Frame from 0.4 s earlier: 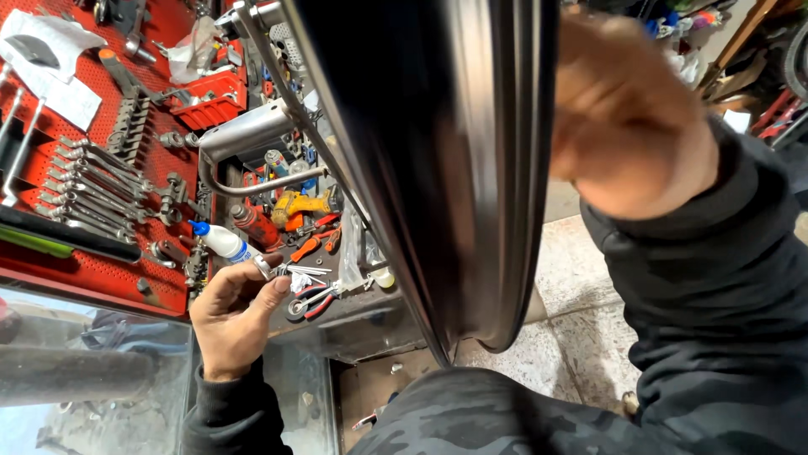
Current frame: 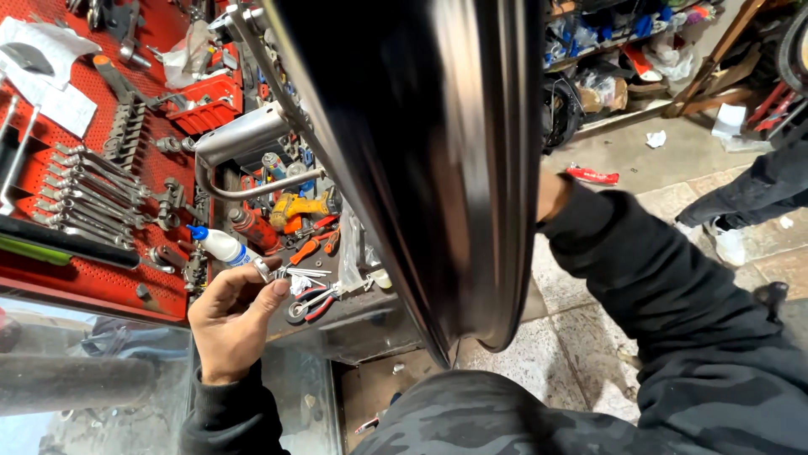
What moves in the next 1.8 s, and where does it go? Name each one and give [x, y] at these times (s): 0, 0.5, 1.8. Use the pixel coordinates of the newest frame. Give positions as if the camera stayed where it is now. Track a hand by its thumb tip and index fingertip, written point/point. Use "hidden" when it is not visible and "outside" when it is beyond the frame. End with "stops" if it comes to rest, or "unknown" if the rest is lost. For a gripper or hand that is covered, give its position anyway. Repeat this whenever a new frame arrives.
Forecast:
black spoked wheel rim: [429, 171] [395, 172] [503, 144]
small metal spoke wrench: [263, 268] [267, 268] [288, 263]
left hand: [278, 286]/[265, 274] [283, 286]/[269, 276] [298, 283]/[288, 272]
right hand: [477, 181]/[454, 163] [479, 212]/[433, 192] [582, 145]/[533, 130]

